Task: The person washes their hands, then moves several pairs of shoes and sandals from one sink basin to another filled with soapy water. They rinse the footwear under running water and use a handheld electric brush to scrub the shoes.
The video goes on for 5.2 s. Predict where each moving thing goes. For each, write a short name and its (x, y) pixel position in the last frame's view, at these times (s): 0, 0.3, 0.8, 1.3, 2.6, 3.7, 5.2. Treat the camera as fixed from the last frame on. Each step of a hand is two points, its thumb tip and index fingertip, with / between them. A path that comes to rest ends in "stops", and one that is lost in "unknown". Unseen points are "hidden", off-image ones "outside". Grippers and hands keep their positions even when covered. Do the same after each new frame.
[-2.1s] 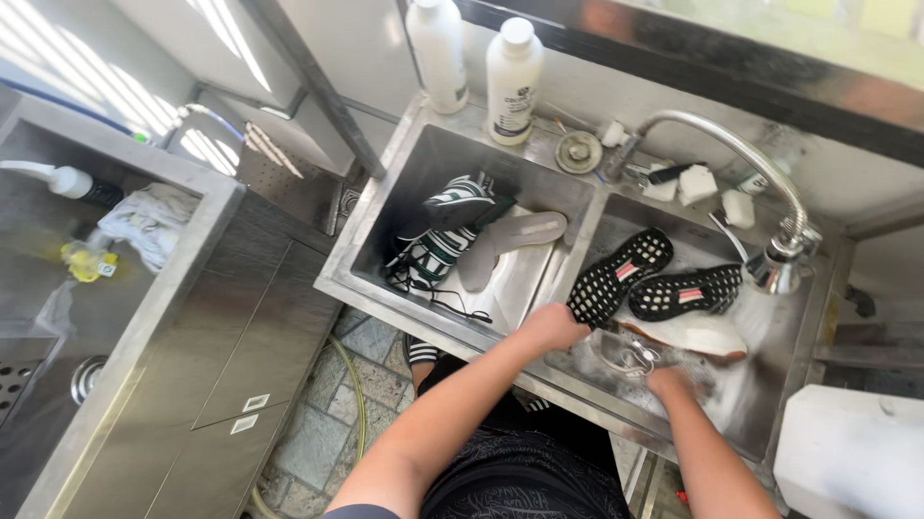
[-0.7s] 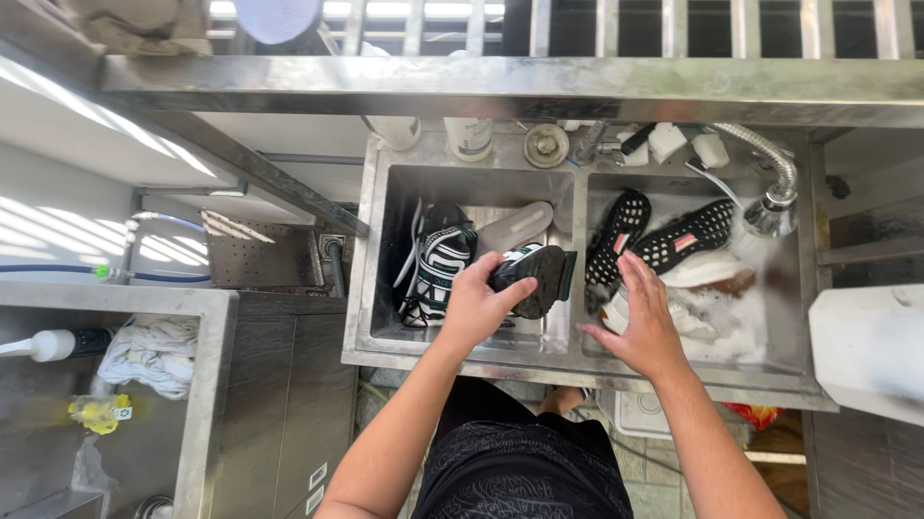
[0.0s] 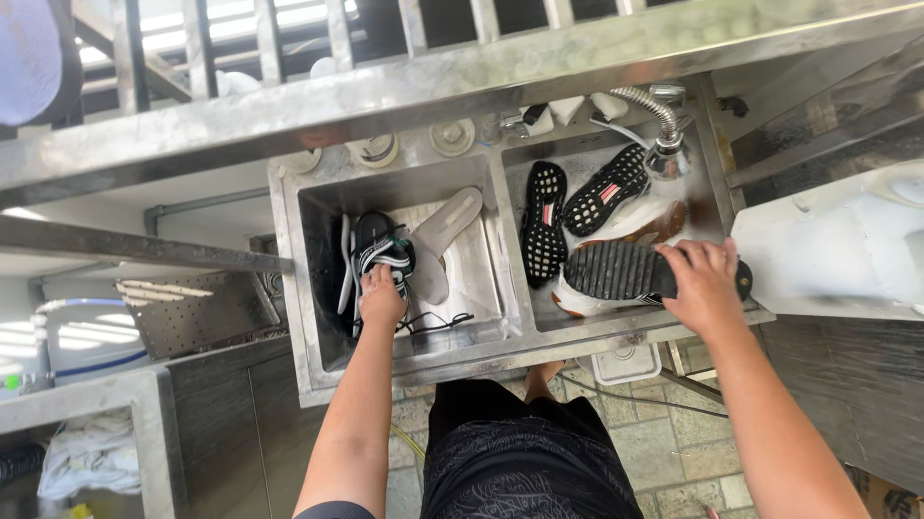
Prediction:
green and white striped sandal: (642, 272) (630, 254) (621, 244) (661, 250) (671, 233) (637, 231) (637, 231)
green and white striped sandal: (381, 259) (394, 274) (481, 260) (577, 238) (566, 242) (541, 249) (546, 256)
black shoelace: (433, 324) (433, 324) (433, 324) (433, 324) (433, 324) (445, 307) (665, 291)
bunch of white and grey insoles: (339, 267) (339, 267) (339, 267) (339, 267) (339, 267) (339, 267) (431, 255)
left hand: (403, 291)/(388, 263) (397, 281)/(396, 274) (465, 265)/(468, 256) (593, 284)/(574, 228) (569, 254)/(559, 240) (427, 283)/(422, 286) (443, 262)/(443, 262)
right hand: (663, 304)/(660, 249) (634, 292)/(641, 262) (620, 269)/(632, 250) (601, 288)/(601, 251) (674, 243)/(709, 222) (531, 270)/(550, 223) (673, 291)/(671, 288)

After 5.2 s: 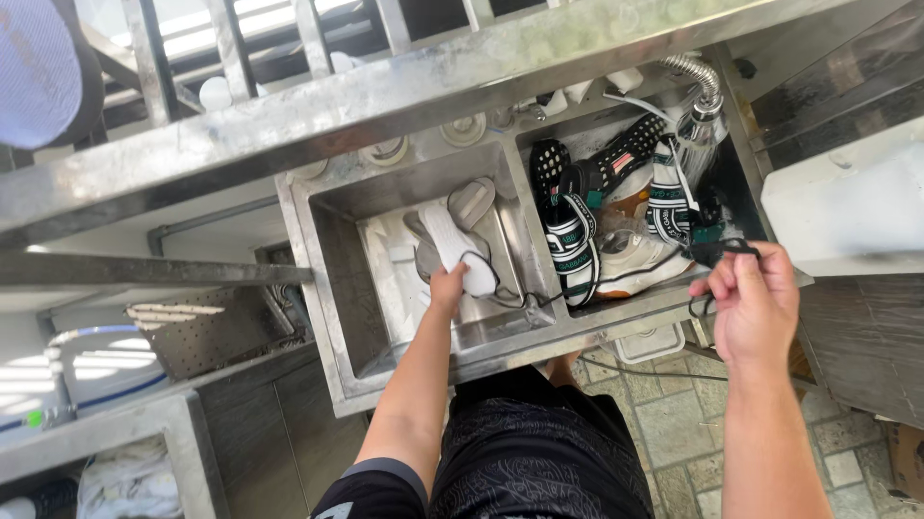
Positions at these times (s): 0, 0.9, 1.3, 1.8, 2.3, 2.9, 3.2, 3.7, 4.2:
black shoelace: (722, 259) (712, 263) (768, 265) (607, 208) stops
bunch of white and grey insoles: (455, 248) (683, 198) (731, 186) (646, 197) stops
grey insole: (468, 206) (462, 224) (461, 222) (454, 230) (600, 250) (748, 229) (748, 229) (748, 229) (699, 197)
small white sponge: hidden hidden hidden (643, 222) (643, 222) (643, 222) (665, 214) (630, 249) (398, 267)
left hand: (469, 254)/(467, 254) (483, 238)/(479, 236) (452, 240)/(441, 234) (430, 256)/(425, 260) (550, 274)/(537, 269) (634, 254)/(624, 253) (659, 253)/(638, 222) (645, 252)/(638, 249) (524, 275)/(503, 244)
right hand: (726, 259)/(725, 257) (688, 266)/(711, 234) (733, 254)/(772, 218) (611, 287)/(646, 244) (626, 295)/(651, 234) (675, 225)/(691, 205) (675, 220)/(686, 204) (678, 269)/(694, 245) (699, 238)/(723, 199)

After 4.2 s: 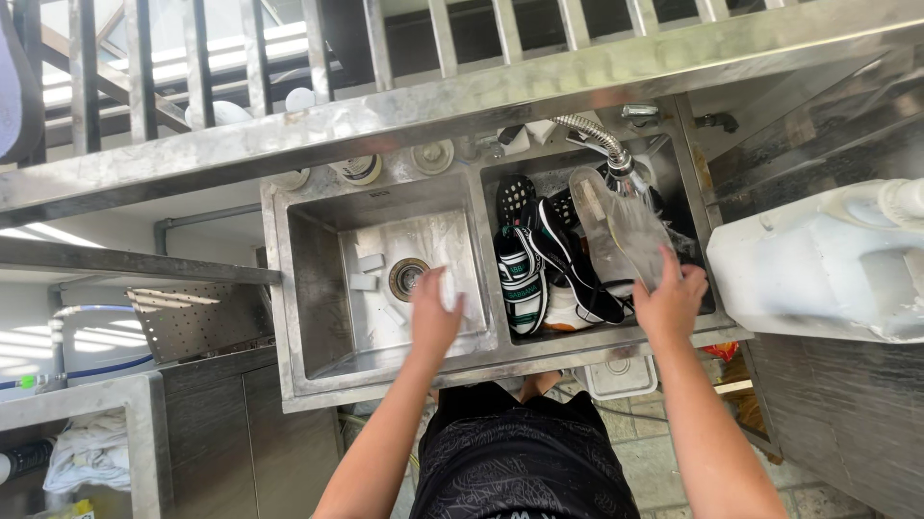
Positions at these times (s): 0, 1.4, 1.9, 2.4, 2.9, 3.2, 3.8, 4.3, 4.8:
green and white striped sandal: (520, 278) (528, 259) (525, 253) (522, 270) (522, 270) (522, 270) (522, 270) (522, 270) (524, 257)
bunch of white and grey insoles: (580, 245) (585, 224) (565, 229) stops
grey insole: (638, 245) (602, 222) (591, 219) (594, 228) stops
small white sponge: (362, 283) (362, 283) (362, 283) (353, 284) (370, 289) (525, 304) (630, 316) (627, 313) (624, 309)
left hand: (463, 301)/(445, 271) (587, 276)/(595, 252) (533, 284)/(532, 248) (365, 285)/(348, 263) (395, 296)/(375, 291) (515, 311)/(498, 301) (621, 322)/(607, 312) (603, 313)/(594, 301) (552, 299)/(548, 283)
right hand: (635, 284)/(659, 250) (594, 293)/(605, 240) (566, 259)/(583, 230) (584, 296)/(593, 272) (525, 331)/(532, 308) (523, 319)/(527, 286) (637, 320)/(632, 307) (614, 324)/(607, 314) (612, 324)/(605, 313)

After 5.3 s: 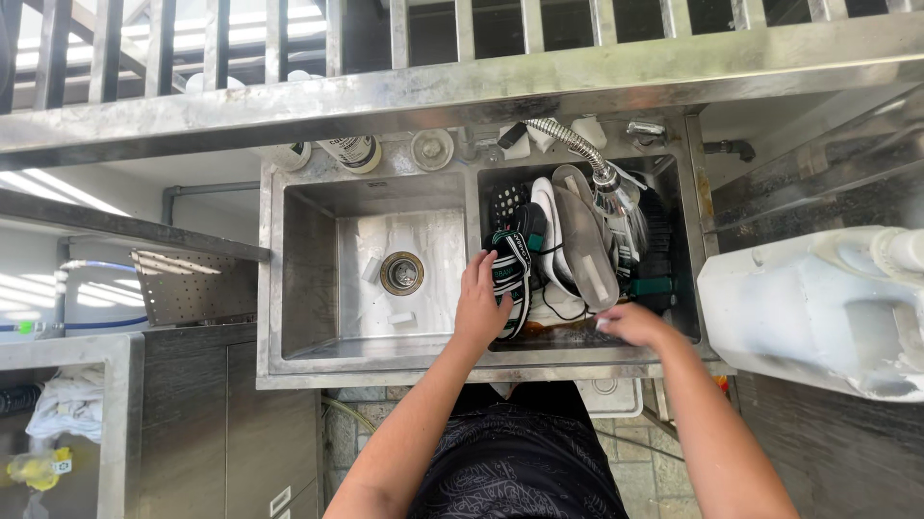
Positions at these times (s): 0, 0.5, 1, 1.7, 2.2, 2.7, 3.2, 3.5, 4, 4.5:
small white sponge: (603, 323) (591, 313) (487, 306) (528, 316) (553, 323) (447, 318) (214, 314) (96, 358) (109, 366) (109, 366)
small white sponge: (401, 319) (401, 319) (401, 319) (401, 319) (392, 311) (383, 304) (256, 377) (203, 419) (272, 349) (580, 324)
left hand: (507, 299)/(496, 258) (541, 331)/(534, 285) (448, 327)/(433, 287) (390, 323)/(386, 317) (381, 331)/(382, 324) (378, 319)/(381, 311) (213, 388)/(200, 398) (149, 434)/(142, 434) (204, 374)/(187, 354) (401, 348)/(411, 336)
right hand: (592, 327)/(589, 317) (597, 294)/(572, 291) (486, 303)/(475, 286) (584, 337)/(612, 320) (549, 329)/(561, 324) (434, 323)/(445, 317) (184, 333)/(192, 318) (73, 380)/(67, 367) (237, 355)/(236, 344) (566, 331)/(573, 314)

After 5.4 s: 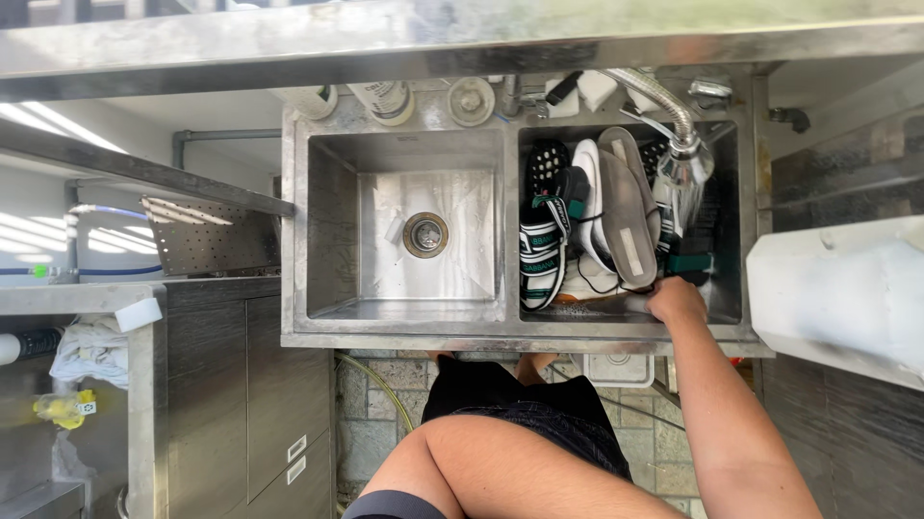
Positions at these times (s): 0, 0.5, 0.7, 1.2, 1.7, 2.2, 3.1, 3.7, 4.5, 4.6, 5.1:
small white sponge: hidden hidden hidden (599, 284) (505, 268) (642, 296) (645, 300) (647, 303) (279, 299) (224, 304) (117, 306)
small white sponge: (394, 228) (394, 228) (397, 231) (405, 240) (457, 270) (511, 276) (515, 271) (510, 269) (149, 349) (120, 357) (111, 340)
right hand: (650, 308)/(652, 295) (641, 296)/(655, 289) (635, 297)/(646, 291) (604, 291)/(609, 280) (514, 275)/(524, 268) (636, 296)/(651, 287) (639, 304)/(667, 303) (641, 304)/(655, 299) (282, 300)/(282, 289) (225, 307)/(225, 296) (118, 315)/(108, 295)

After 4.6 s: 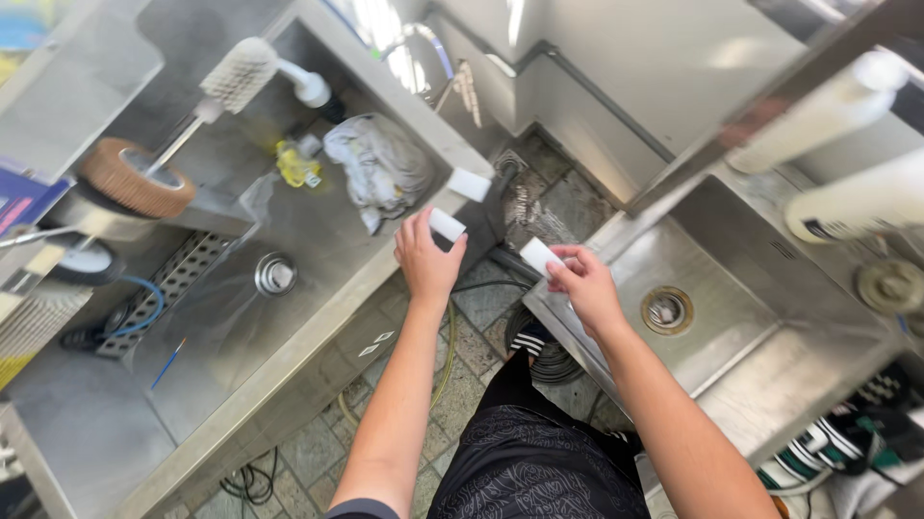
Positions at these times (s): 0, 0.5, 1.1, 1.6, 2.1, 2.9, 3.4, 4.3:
small white sponge: (541, 257) (467, 179) (463, 164) (467, 171) (467, 171) hidden hidden hidden
small white sponge: (446, 225) (442, 200) (450, 187) (452, 191) (452, 191) hidden hidden hidden
left hand: (467, 239)/(432, 208) (459, 217)/(425, 181) (467, 206)/(432, 171) (491, 252)/(471, 226) outside outside outside outside
right hand: (551, 266)/(551, 253) (468, 190)/(475, 168) (469, 198)/(479, 160) (663, 341)/(672, 329) (651, 378)/(657, 365) (230, 410)/(228, 395) outside outside

